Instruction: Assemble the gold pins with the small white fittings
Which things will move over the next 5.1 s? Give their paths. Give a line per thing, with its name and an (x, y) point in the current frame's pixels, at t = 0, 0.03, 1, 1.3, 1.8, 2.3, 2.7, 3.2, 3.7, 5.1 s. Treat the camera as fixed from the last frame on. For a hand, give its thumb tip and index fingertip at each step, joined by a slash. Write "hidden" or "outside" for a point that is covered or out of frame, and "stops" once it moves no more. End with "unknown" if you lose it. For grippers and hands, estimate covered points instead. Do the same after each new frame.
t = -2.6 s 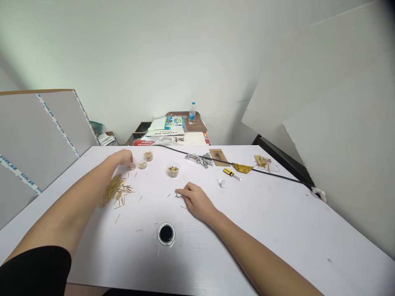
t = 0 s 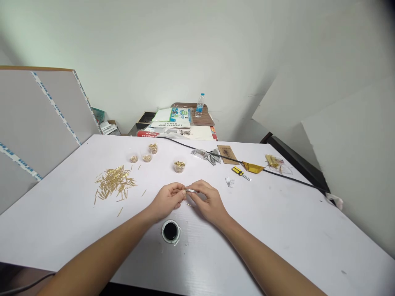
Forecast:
left hand: (189, 191)/(186, 193) (189, 192)/(186, 194) (187, 190)/(185, 190) (187, 192)/(185, 194) (184, 187)/(182, 189) (177, 190)/(178, 188) (186, 191)/(181, 204) (184, 192)/(181, 205) (185, 191)/(183, 205) (184, 192)/(183, 203)

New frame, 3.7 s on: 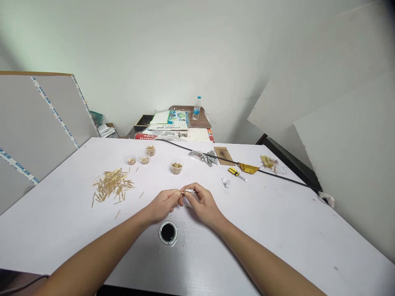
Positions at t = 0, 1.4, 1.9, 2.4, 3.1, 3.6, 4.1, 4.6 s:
left hand: (181, 191)/(180, 206) (181, 193)/(180, 204) (182, 195)/(180, 206) (179, 193)/(180, 194) (138, 182)/(141, 182) (176, 187)/(179, 185) (181, 190)/(175, 183) (182, 192)/(178, 183)

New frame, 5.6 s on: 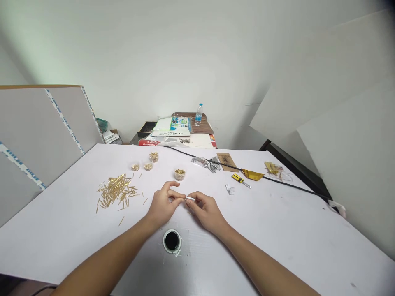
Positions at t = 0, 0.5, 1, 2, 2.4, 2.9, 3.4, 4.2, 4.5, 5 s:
small white fitting: (190, 198) (198, 193) (194, 197) (193, 196) (192, 196) (195, 196) (195, 185) (135, 154) (136, 157) (151, 149)
left hand: (182, 199)/(180, 186) (175, 202)/(177, 200) (180, 197)/(183, 198) (180, 190)/(180, 202) (181, 196)/(185, 193) (179, 196)/(182, 202) (189, 215)/(198, 214) (187, 205)/(186, 206) (185, 203)/(189, 204) (175, 189)/(173, 185)
right hand: (187, 200)/(185, 202) (193, 194)/(193, 197) (190, 198)/(189, 199) (189, 197)/(187, 198) (188, 196)/(188, 198) (190, 196)/(190, 197) (190, 185)/(191, 188) (135, 157)/(135, 157) (136, 160)/(135, 160) (148, 152)/(147, 152)

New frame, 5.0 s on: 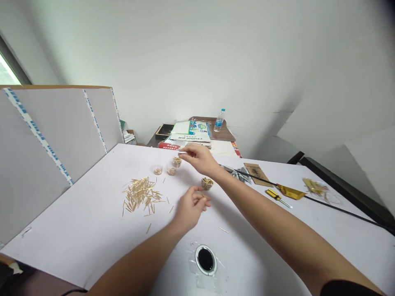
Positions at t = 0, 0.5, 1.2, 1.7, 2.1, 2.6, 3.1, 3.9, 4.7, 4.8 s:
small white fitting: (183, 153) (228, 202) (225, 203) (224, 203) (226, 202) (221, 208) (221, 205) (218, 207) stops
left hand: (208, 198)/(204, 193) (204, 204)/(208, 205) (173, 163)/(173, 162) (171, 168)/(170, 169) (193, 181)/(192, 183) (213, 207)/(211, 211) (205, 202)/(206, 204) (208, 207)/(210, 208) (208, 208)/(210, 211) (209, 208)/(212, 211)
right hand: (180, 156)/(178, 155) (224, 199)/(222, 199) (221, 205)/(219, 205) (221, 204)/(219, 205) (223, 204)/(219, 204) (218, 209)/(215, 209) (217, 207)/(214, 206) (216, 210)/(212, 207) stops

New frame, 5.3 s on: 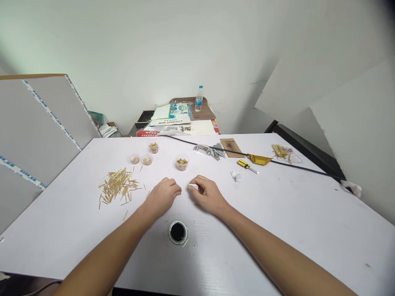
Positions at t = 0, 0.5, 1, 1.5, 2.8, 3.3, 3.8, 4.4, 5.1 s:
small white fitting: (193, 186) (192, 187) (193, 186) (193, 184) (193, 185) (192, 185) (188, 188) (188, 190) (187, 192)
left hand: (179, 191)/(181, 194) (176, 189)/(177, 193) (177, 185)/(179, 186) (186, 187)/(185, 187) (186, 188)/(183, 192) (185, 189)/(183, 193) (182, 191)/(182, 195) stops

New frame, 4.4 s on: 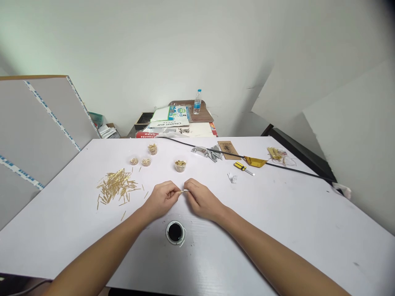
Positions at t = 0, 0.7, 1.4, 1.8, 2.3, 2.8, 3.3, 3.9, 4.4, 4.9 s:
left hand: (180, 193)/(179, 198) (179, 194)/(180, 198) (181, 190)/(180, 194) (182, 188)/(182, 189) (180, 188)/(180, 191) (180, 188)/(181, 191) (182, 191)/(181, 192) (180, 190)/(181, 190) (181, 190)/(181, 192) (180, 191)/(180, 194)
right hand: (188, 193)/(185, 196) (188, 194)/(185, 197) (187, 188)/(185, 191) (186, 189)/(184, 191) (184, 189)/(181, 191) (187, 186)/(185, 188) stops

